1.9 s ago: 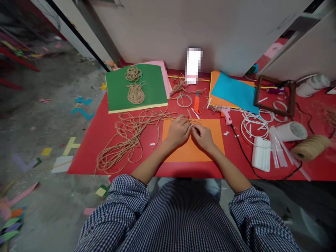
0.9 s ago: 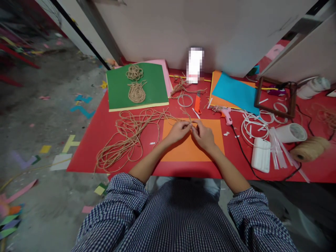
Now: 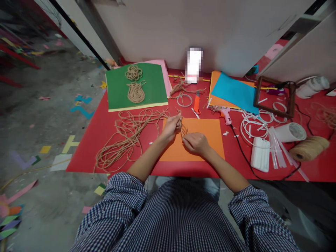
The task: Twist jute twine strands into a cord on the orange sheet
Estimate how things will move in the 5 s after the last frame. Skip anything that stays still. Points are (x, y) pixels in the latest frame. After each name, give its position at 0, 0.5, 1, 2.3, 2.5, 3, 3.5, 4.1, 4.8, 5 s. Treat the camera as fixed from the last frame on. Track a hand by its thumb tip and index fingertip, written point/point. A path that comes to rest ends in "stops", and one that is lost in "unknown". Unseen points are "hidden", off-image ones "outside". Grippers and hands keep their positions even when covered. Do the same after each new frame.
jute twine strands with twisted end: (182, 127) (178, 124) (192, 126) (191, 125) (192, 127) (190, 126) (193, 125) (190, 124) (191, 127) (188, 126)
left hand: (183, 113)/(181, 121) (175, 110)/(176, 118) (192, 127)/(191, 130) (194, 129)/(191, 133) (189, 124)/(190, 127) (165, 108)/(166, 106) (192, 127)/(192, 130) (192, 124)/(189, 130) (191, 124)/(185, 132) (190, 121)/(187, 130)
right hand: (184, 140)/(184, 140) (190, 143)/(185, 136) (194, 125)/(194, 120) (193, 126)/(191, 129) (199, 122)/(198, 128) (213, 118)/(212, 124) (194, 126)/(194, 132) (190, 128)/(192, 133) (194, 127)/(194, 130) (187, 134)/(189, 137)

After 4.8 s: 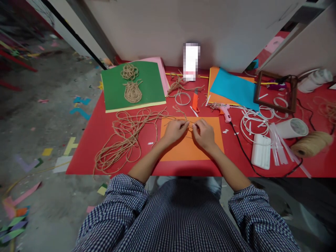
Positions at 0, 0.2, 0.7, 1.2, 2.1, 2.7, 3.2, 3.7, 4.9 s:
jute twine strands with twisted end: (190, 125) (187, 125) (180, 124) (190, 124) (190, 125) (191, 124) (190, 124) stops
left hand: (190, 123)/(184, 131) (189, 120)/(186, 129) (182, 112)/(181, 123) (190, 124)/(188, 131) (191, 126)/(187, 133) (190, 125)/(192, 124) (188, 124)/(189, 132) (186, 127)/(183, 128) (179, 117)/(182, 110)
right hand: (193, 125)/(193, 129) (186, 133)/(188, 136) (180, 146)/(178, 145) (190, 128)/(192, 121) (190, 129)/(189, 134) (194, 123)/(193, 128) (192, 123)/(191, 126) (191, 125)/(188, 128) (196, 121)/(198, 125)

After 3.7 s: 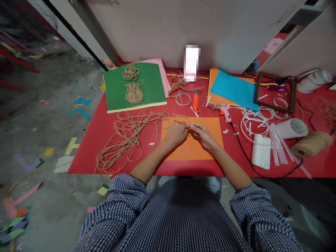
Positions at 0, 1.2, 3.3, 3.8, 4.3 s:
jute twine strands with twisted end: (188, 126) (188, 123) (181, 127) (190, 126) (191, 125)
left hand: (186, 127)/(183, 128) (180, 117)/(182, 110) (180, 111)/(180, 118) (190, 122)/(187, 129) (190, 125)/(188, 130)
right hand: (191, 125)/(188, 128) (196, 121)/(198, 125) (182, 143)/(186, 145) (192, 124)/(195, 123) unknown

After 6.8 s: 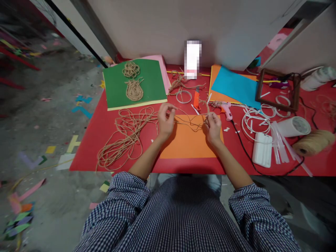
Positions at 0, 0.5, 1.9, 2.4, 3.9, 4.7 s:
left hand: (175, 108)/(175, 111) (194, 122)/(193, 127) (193, 120)/(188, 130) (194, 122)/(187, 131) (191, 123)/(190, 128) (190, 126)/(189, 131)
right hand: (210, 113)/(208, 119) (196, 121)/(194, 126) (191, 127)/(192, 130) (193, 125)/(193, 128) (193, 122)/(193, 118) (191, 127)/(191, 132)

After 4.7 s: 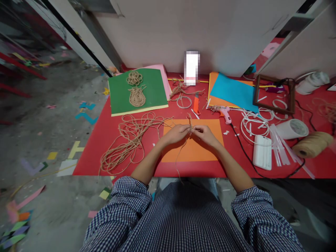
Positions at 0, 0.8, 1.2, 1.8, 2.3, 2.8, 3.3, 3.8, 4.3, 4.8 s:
jute twine strands with twisted end: (190, 128) (192, 129) (193, 125) (191, 126) (192, 127) (193, 129) (192, 129) (193, 128) (189, 128) (178, 131)
right hand: (191, 130)/(191, 135) (194, 125)/(195, 132) (208, 118)/(206, 125) (193, 127)/(194, 132) (194, 128)/(196, 132) (194, 129)/(196, 133) (194, 129)/(195, 133) (194, 130)/(196, 134) (193, 128)/(194, 131) (180, 153)/(182, 153)

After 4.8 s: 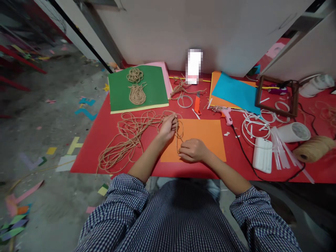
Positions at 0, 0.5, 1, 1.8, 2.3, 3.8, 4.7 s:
jute twine strands with twisted end: (178, 131) (192, 127) (192, 127) (190, 126) (191, 125) (197, 129) (189, 130)
left hand: (179, 112)/(176, 118) (192, 126)/(190, 131) (192, 129)/(191, 133) (187, 126)/(191, 127) (196, 131)/(194, 126) (191, 125)/(184, 134) (190, 124)/(185, 131)
right hand: (179, 154)/(181, 154) (195, 127)/(197, 124) (196, 126)/(198, 125) (193, 130)/(193, 134) (194, 128)/(192, 130) (205, 118)/(204, 124) (190, 131)/(191, 136)

